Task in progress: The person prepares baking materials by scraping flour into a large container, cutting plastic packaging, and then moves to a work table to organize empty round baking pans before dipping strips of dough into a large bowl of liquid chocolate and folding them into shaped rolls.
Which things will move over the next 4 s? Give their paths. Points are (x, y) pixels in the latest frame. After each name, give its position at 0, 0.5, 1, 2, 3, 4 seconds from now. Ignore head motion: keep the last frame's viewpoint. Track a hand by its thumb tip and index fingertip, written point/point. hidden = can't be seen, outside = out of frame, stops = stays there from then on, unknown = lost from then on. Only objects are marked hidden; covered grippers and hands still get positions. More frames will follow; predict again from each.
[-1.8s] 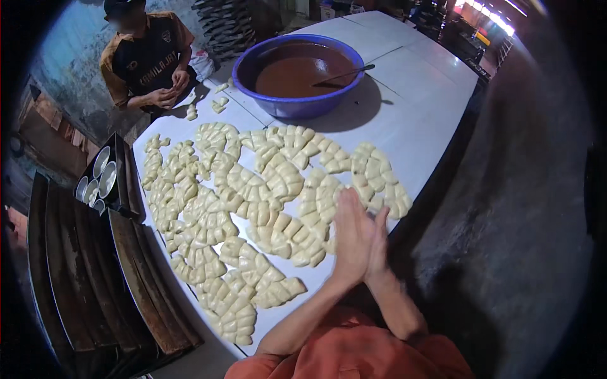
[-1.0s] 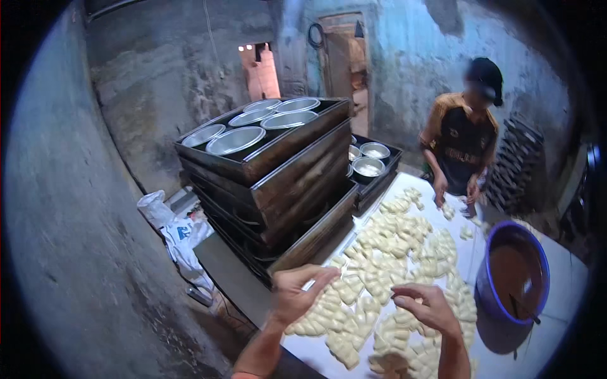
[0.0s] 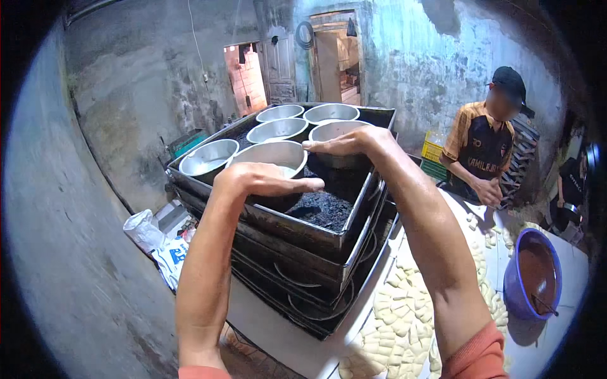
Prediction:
long dark spatula: (544, 305) (544, 305) (544, 305) (544, 305) (535, 254) (541, 266)
round metal baking pan: (269, 165) (294, 171) hidden hidden hidden hidden
round metal baking pan: (340, 139) (357, 149) hidden hidden hidden hidden
left hand: (319, 192)/(284, 174) (266, 142)/(260, 122) (405, 363)/(406, 344) (516, 284)/(514, 290) stops
right hand: (305, 148)/(324, 136) (364, 136)/(364, 122) (441, 345)/(437, 313) (562, 286)/(560, 289) (548, 238)/(541, 250) (556, 250)/(549, 263)

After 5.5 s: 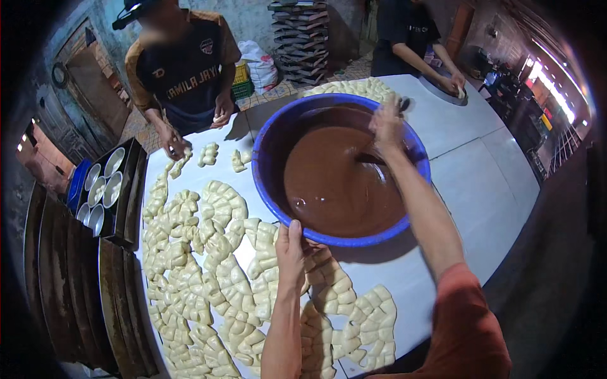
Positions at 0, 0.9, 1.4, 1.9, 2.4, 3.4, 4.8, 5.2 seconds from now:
long dark spatula: (384, 135) (369, 172) (394, 154) (379, 124) (369, 129) (388, 191) (325, 169) (349, 189)
left hand: (297, 221)/(306, 223) (291, 222)/(300, 225) (298, 220)/(308, 225) (301, 222)/(310, 223) (296, 221)/(306, 224) (290, 223)/(301, 227) (289, 221)/(300, 228) (286, 223)/(295, 230)
right hand: (392, 96)/(379, 117) (353, 119)/(348, 144) (405, 113)/(400, 140) (385, 88)/(379, 108) (363, 95)/(360, 119) (392, 147)/(388, 176) (335, 136)/(325, 158) (353, 142)/(354, 173)

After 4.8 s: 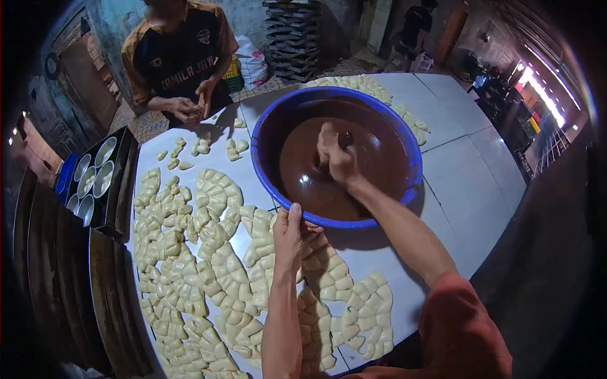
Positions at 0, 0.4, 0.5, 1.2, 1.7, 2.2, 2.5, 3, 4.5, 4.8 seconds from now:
long dark spatula: (332, 154) (356, 173) (361, 157) (408, 172) (445, 159) (423, 174) stops
small piece of dough: hidden hidden hidden hidden hidden (381, 279) (381, 279) (409, 278) (386, 310) (362, 308)
left hand: (297, 203)/(307, 211) (294, 205)/(302, 213) (301, 201)/(308, 210) (300, 205)/(307, 211) (300, 284)/(303, 283) (310, 324)/(312, 329) (363, 298)/(355, 289) (373, 280)/(377, 273) (382, 302)/(382, 298) (357, 301)/(357, 300)
right hand: (345, 122)/(333, 143) (364, 128)/(362, 158) (377, 113)/(371, 141) (455, 126)/(437, 156) (523, 128)/(497, 150) (439, 194)/(438, 188) (384, 276)/(390, 260) (414, 267)/(414, 258) (388, 303)/(386, 290) (366, 303)/(366, 295)

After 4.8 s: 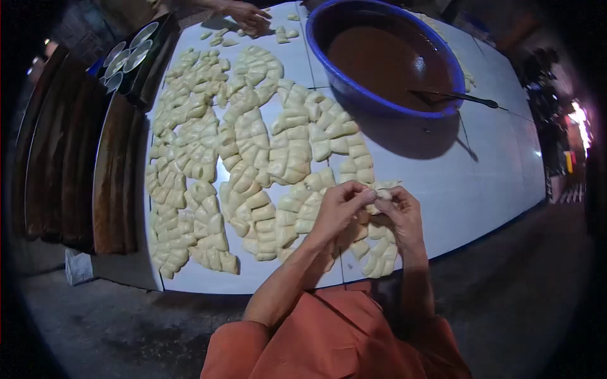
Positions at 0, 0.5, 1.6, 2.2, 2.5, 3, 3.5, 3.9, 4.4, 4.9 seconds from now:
small piece of dough: (380, 197) (393, 188) (380, 99) (395, 77) (420, 102) (418, 80) (382, 85) (416, 99) (410, 164) (394, 173)
left hand: (374, 193)/(373, 195) (387, 186)/(381, 165) (351, 196)/(350, 184) (359, 187)/(359, 179) (393, 154)/(393, 145) (394, 171)/(398, 166) (354, 183)/(359, 179) (390, 157)/(391, 147) (393, 179)/(397, 168) (373, 174)/(377, 178)
right hand: (381, 202)/(382, 195) (390, 194)/(396, 183) (380, 100)/(380, 100) (393, 81)/(394, 89) (421, 89)/(415, 93) (417, 82)/(415, 87) (383, 88)/(390, 90) (419, 82)/(411, 84) (424, 148)/(417, 146) (404, 174)/(399, 166)

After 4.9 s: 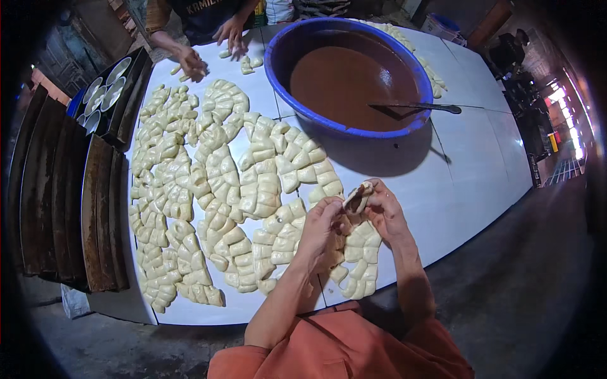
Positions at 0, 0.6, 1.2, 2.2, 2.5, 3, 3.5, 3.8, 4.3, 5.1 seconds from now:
small piece of dough: (357, 199) (344, 203) (352, 212) (361, 208) (368, 211) (369, 211) (376, 225) (388, 245) (392, 248) (394, 249)
small piece of dough: hidden hidden hidden hidden hidden hidden hidden (368, 209) (368, 209) (432, 209)
left hand: (339, 201)/(344, 203) (330, 198)/(334, 199) (352, 206)/(336, 173) (362, 198)/(362, 197) (363, 203)/(364, 200) (367, 202)/(369, 203) (377, 212)/(376, 221) (387, 220)/(384, 236) (363, 227)/(360, 220) (377, 236)/(374, 226)
right hand: (372, 196)/(365, 188) (341, 217)/(351, 196) (357, 208)/(355, 204) (366, 219)/(368, 208) (375, 205)/(377, 199) (374, 208)/(377, 205) (383, 217)/(386, 212) (394, 248)/(396, 239) (398, 246)/(401, 239) (432, 200)/(423, 194)

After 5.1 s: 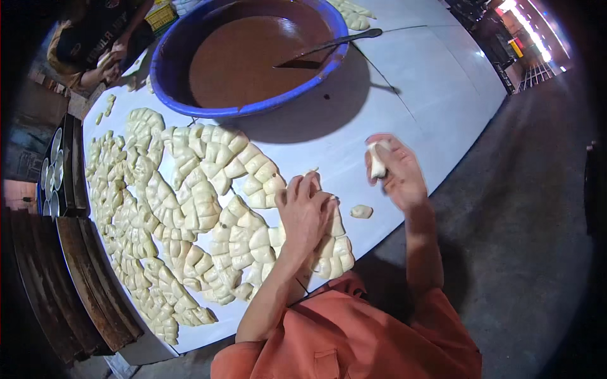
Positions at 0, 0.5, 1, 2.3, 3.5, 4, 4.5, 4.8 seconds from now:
small piece of dough: (377, 161) (326, 187) (312, 175) (240, 106) (291, 164) (305, 175) (298, 179) (315, 190)
left hand: (333, 205)/(327, 195) (323, 192)/(321, 186) (295, 169)/(289, 157) (277, 198)/(276, 182) (289, 169)/(290, 159) (300, 171)/(308, 168) (299, 184)/(303, 169) (309, 192)/(319, 178)
right hand: (376, 149)/(364, 145) (331, 179)/(327, 172) (321, 176)/(321, 164) (244, 103)/(248, 104) (300, 173)/(298, 163) (310, 181)/(303, 178) (307, 182)/(306, 175) (318, 175)/(329, 175)

